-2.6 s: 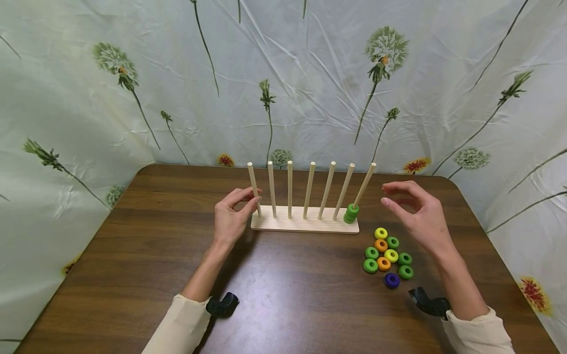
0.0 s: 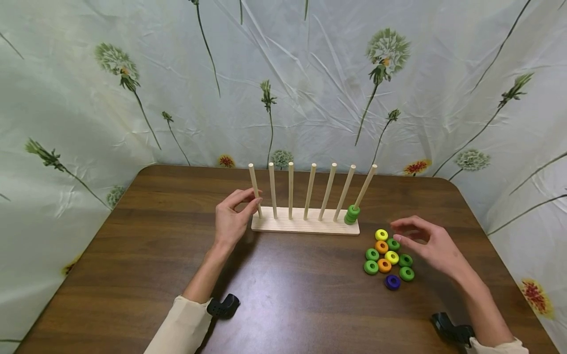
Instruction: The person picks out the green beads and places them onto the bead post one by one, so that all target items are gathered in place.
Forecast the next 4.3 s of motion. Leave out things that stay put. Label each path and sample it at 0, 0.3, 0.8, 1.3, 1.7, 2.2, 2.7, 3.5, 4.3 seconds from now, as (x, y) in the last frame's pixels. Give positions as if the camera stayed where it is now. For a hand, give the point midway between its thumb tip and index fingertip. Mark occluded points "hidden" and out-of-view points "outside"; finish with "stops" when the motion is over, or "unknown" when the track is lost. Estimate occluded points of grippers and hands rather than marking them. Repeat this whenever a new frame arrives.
green wooden bead: (393, 245) (393, 245) (393, 245) (393, 244) (394, 245) (393, 237) (397, 223) (392, 209) (386, 196)
right hand: (392, 232) (394, 235) (393, 243) (391, 244) (390, 244) (392, 234) (395, 223) (390, 210) (385, 196)

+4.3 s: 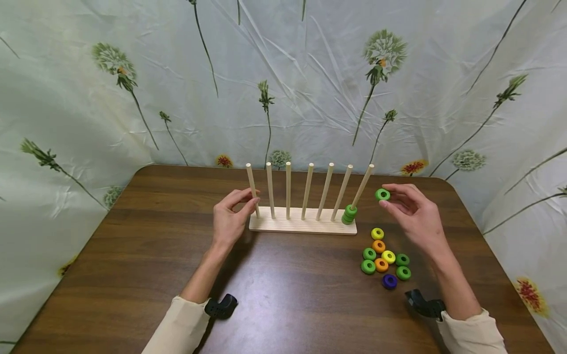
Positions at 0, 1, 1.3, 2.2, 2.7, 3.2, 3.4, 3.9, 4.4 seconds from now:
green wooden bead: (383, 196) (379, 178) (381, 171) (373, 166) (353, 207) stops
right hand: (382, 195) (381, 177) (384, 172) (376, 166) (377, 172) (385, 192) (386, 200) (389, 215) (395, 229)

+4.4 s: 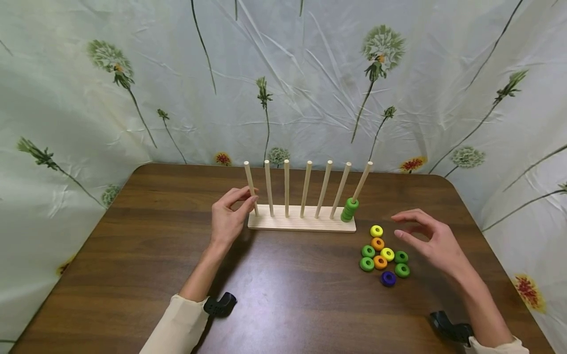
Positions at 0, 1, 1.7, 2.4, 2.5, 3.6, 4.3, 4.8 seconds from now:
green wooden bead: (400, 258) (400, 258) (401, 257) (400, 239) (399, 236) (387, 208) (381, 190) (379, 181)
right hand: (393, 227) (400, 253) (394, 257) (396, 237) (395, 236) (386, 209) (381, 193) (380, 182)

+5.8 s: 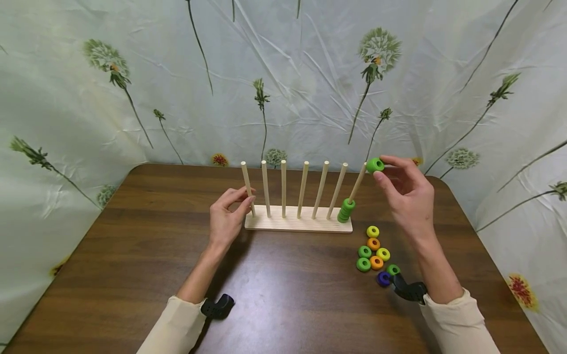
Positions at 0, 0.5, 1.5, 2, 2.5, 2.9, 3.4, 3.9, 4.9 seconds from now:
green wooden bead: (375, 165) (369, 163) (352, 201) stops
right hand: (378, 167) (371, 164) (373, 182) (376, 195) (378, 204) (382, 213) (387, 225) (393, 239) (393, 265)

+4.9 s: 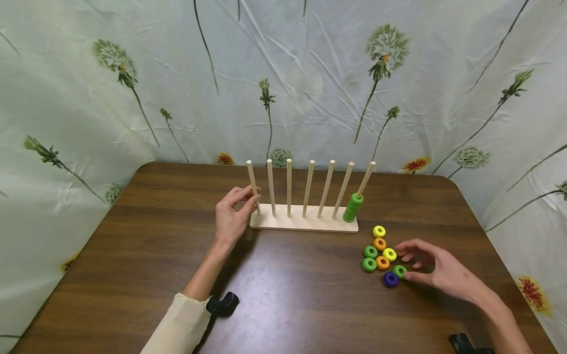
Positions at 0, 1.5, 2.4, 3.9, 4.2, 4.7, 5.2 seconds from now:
green wooden bead: (400, 271) (400, 252) (401, 227) (385, 196) (380, 190) (380, 179) (382, 171)
right hand: (397, 263) (397, 253) (397, 229) (386, 199) (382, 193) (382, 181) (385, 173)

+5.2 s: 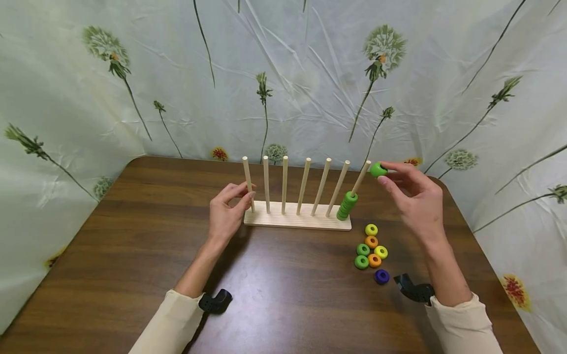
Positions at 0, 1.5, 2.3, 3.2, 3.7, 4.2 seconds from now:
green wooden bead: (377, 170) (354, 193) stops
right hand: (380, 173) (371, 170) (370, 196) (366, 226) (364, 235) (361, 243)

